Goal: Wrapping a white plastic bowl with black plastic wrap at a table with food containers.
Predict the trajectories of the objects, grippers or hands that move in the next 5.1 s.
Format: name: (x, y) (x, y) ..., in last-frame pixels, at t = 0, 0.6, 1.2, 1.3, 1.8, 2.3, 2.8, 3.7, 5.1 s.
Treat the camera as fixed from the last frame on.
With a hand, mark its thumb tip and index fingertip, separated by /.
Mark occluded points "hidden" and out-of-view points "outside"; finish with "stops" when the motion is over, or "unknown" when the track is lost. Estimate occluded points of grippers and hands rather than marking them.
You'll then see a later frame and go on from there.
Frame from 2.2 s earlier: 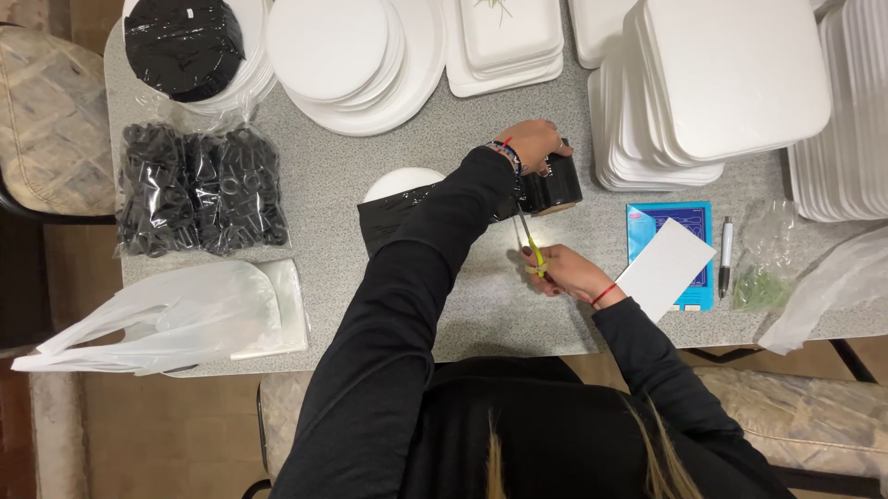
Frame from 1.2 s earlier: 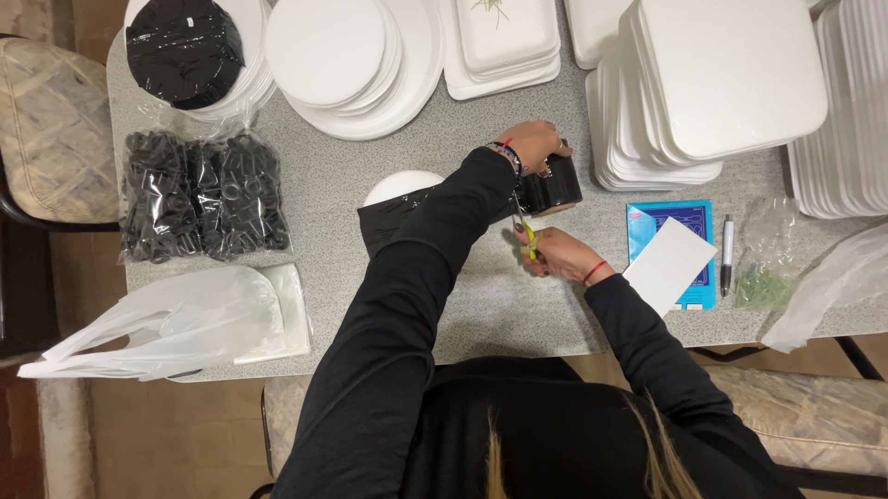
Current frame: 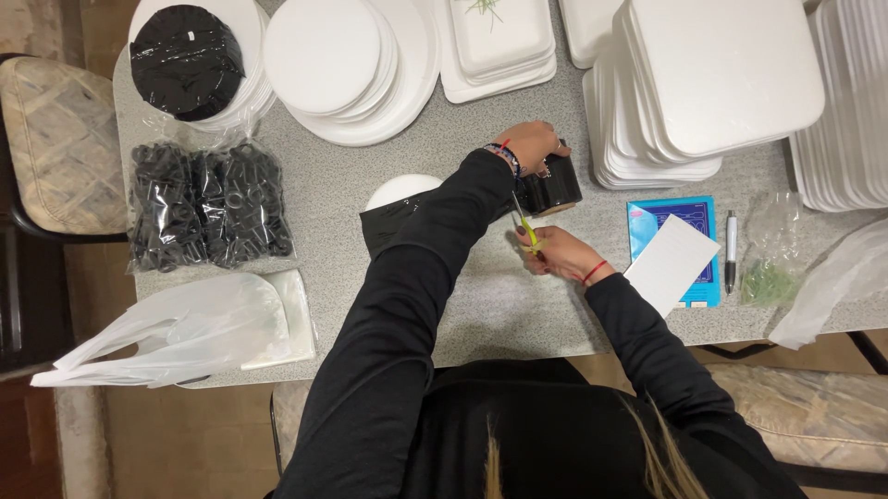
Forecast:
yellow-green scissors: (527, 230) (528, 229) (581, 203) (584, 194) (579, 189) (561, 216) (534, 226) (530, 216) (520, 191)
roll of black plastic wrap: (556, 180) (557, 180) (558, 166) stops
left hand: (538, 175)/(568, 152) (539, 175)/(568, 151) (544, 167)/(554, 123) (546, 158)/(549, 120) (507, 193)/(507, 183) (528, 181)/(507, 181) (507, 198)/(512, 188) (503, 197)/(511, 184) (500, 188)/(504, 180)
right hand: (517, 232)/(526, 248) (516, 227)/(529, 248) (569, 207)/(546, 206) (568, 196)/(546, 197) (561, 197)/(549, 193) (554, 235)/(550, 246) (530, 246)/(533, 262) (519, 230)/(531, 247) (513, 207)/(515, 216)

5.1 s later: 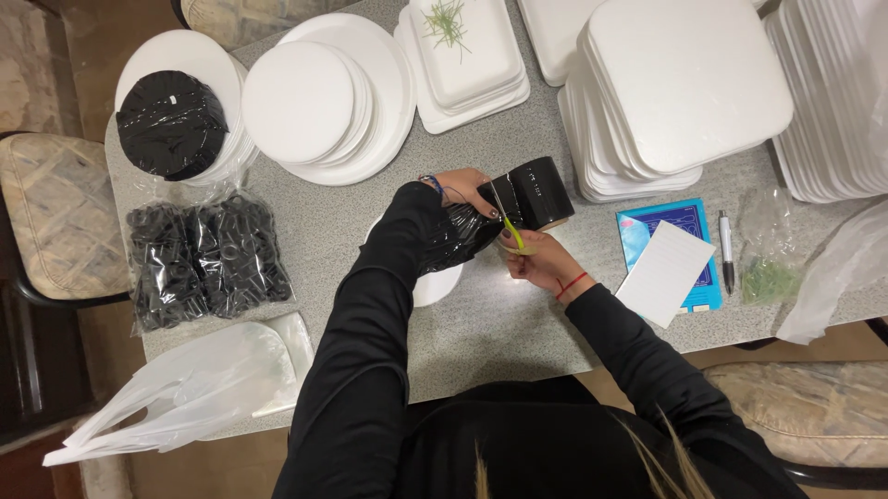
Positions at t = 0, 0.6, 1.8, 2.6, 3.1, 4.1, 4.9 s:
yellow-green scissors: (509, 226) (509, 224) (538, 270) (555, 298) stops
white round bowl with black wrap band: (420, 258) (420, 258) (420, 258) (405, 284) (393, 317) (367, 414) (354, 430)
left hand: (492, 217)/(496, 208) (489, 202)/(486, 202) (484, 194)/(491, 187) (408, 262)/(416, 221) (402, 285)/(397, 247) (436, 325)/(400, 274) (445, 339)/(422, 304)
right hand: (507, 236)/(510, 244) (506, 232)/(504, 238) (546, 279)/(553, 272) (523, 244)/(522, 203) (489, 274)/(498, 254) (478, 330)/(459, 323) (449, 284)/(442, 277)

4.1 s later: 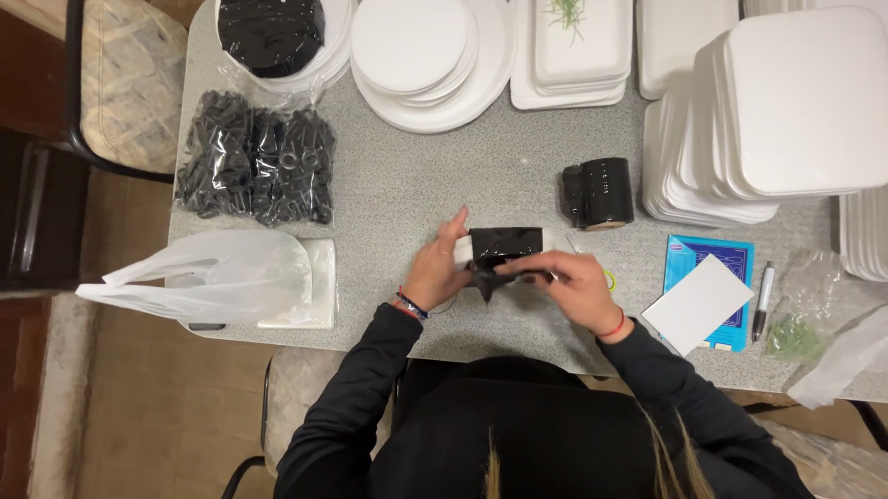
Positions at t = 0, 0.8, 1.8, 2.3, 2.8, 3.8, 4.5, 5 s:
white round bowl with black wrap band: (502, 254) (500, 261) (503, 268) (500, 265) (501, 268) (501, 269) (501, 261) (506, 235)
left hand: (473, 273)/(462, 210) (481, 288)/(472, 245) (481, 293)/(462, 221) (478, 290)/(453, 217) (476, 292)/(480, 246) (482, 291)/(477, 259) (481, 273)/(470, 248) (461, 222)/(426, 170)
right hand: (532, 275)/(517, 263) (518, 224)/(513, 215) (500, 256)/(506, 254) (495, 249)/(474, 239) (480, 254)/(479, 252) (502, 292)/(489, 249) (529, 273)/(522, 241) (548, 224)/(546, 196)

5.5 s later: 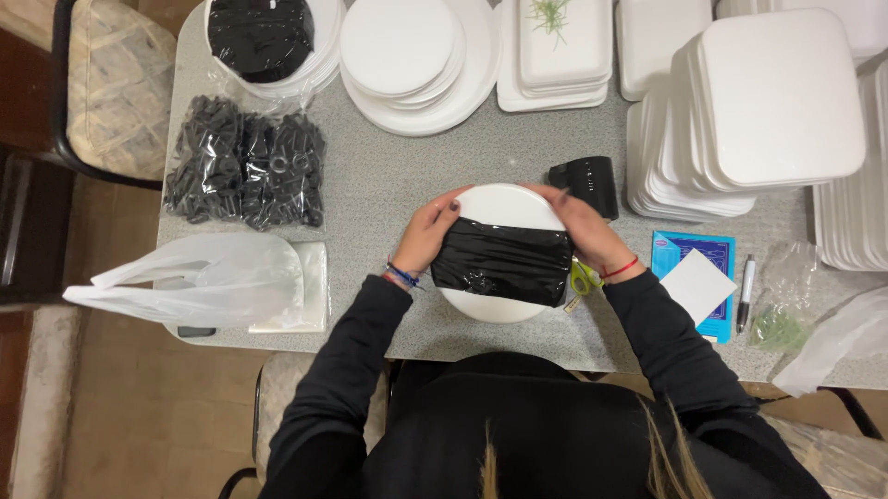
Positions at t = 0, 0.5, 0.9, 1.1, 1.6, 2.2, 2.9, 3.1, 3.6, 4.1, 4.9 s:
roll of black plastic wrap: (590, 184) (590, 184) (590, 184) (590, 184) (590, 184) (590, 184) (590, 184) (590, 184) (590, 184) (580, 189) (558, 206)
white round bowl with black wrap band: (501, 254) (495, 242) (496, 239) (493, 234) (491, 221) (507, 259) (502, 245) (496, 242) (484, 238) (460, 213) (444, 217)
left hand: (457, 203)/(471, 191) (429, 209)/(441, 190) (426, 207)/(438, 195) (420, 205)/(438, 195) (414, 209)/(430, 199) (499, 239)/(505, 188) (456, 215)/(454, 195) (446, 219)/(443, 202) (434, 215)/(439, 209) (411, 204)/(419, 203) (462, 228)/(427, 181)
right hand: (544, 211)/(528, 192) (540, 224)/(537, 175) (582, 200)/(540, 168) (622, 174)/(573, 152) (615, 168)/(563, 155) (524, 247)/(554, 164) (534, 252)/(540, 192) (549, 213)/(544, 188) (536, 213)/(532, 191) (575, 203)/(621, 176) (582, 202)/(575, 198)

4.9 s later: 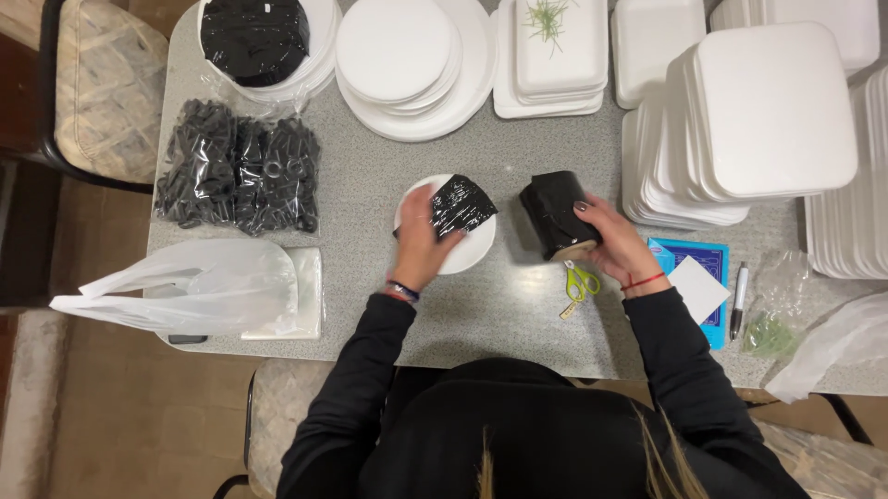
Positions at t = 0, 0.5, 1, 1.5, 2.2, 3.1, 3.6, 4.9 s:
roll of black plastic wrap: (562, 215) (518, 252) (507, 253) (498, 252) (463, 262) (416, 283) (403, 278) (357, 207)
left hand: (463, 234)/(428, 186) (490, 242)/(510, 235) (525, 256)/(498, 222) (515, 254)/(487, 223) (421, 240)/(461, 238) (370, 252)/(421, 252) (358, 254)/(405, 255) (361, 206)/(330, 191)
right hand: (583, 210)/(574, 206) (559, 234)/(534, 238) (543, 231)/(545, 217) (544, 210)/(545, 220) (601, 197)/(596, 216) (659, 213)/(652, 231) (682, 211)/(673, 225) (611, 183)/(605, 198)

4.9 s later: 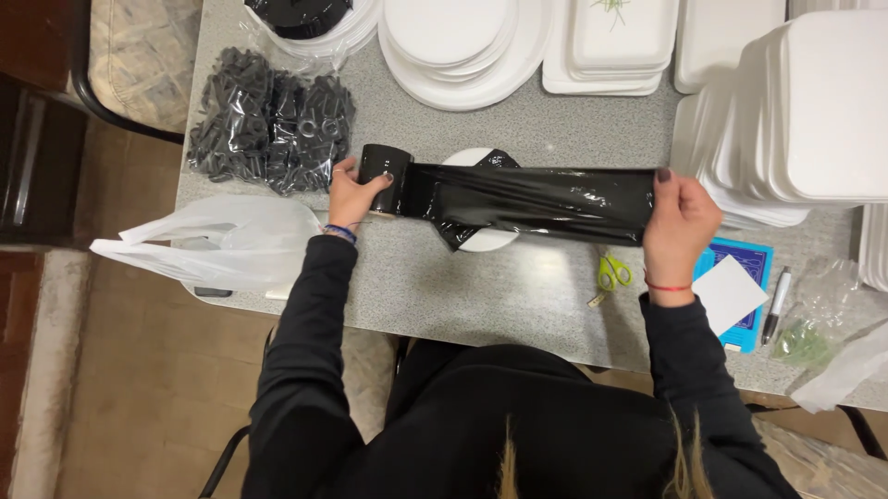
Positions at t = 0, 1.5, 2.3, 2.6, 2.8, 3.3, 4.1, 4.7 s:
white round bowl with black wrap band: (479, 202) (479, 202) (490, 239) (436, 265) (358, 178) (452, 168) (399, 152) (406, 143)
left hand: (386, 178)/(354, 160) (448, 248)/(444, 224) (478, 244)/(452, 222) (401, 278)/(400, 230) (337, 228)/(338, 188) (405, 188)/(421, 176) (356, 183)/(369, 165) (365, 178)/(368, 157)
right hand: (665, 173)/(655, 189) (563, 63)/(569, 95) (575, 51)/(579, 88) (612, 78)/(614, 113) (642, 132)/(641, 162) (653, 187)/(641, 209) (700, 208)/(689, 222) (699, 206)/(688, 221)

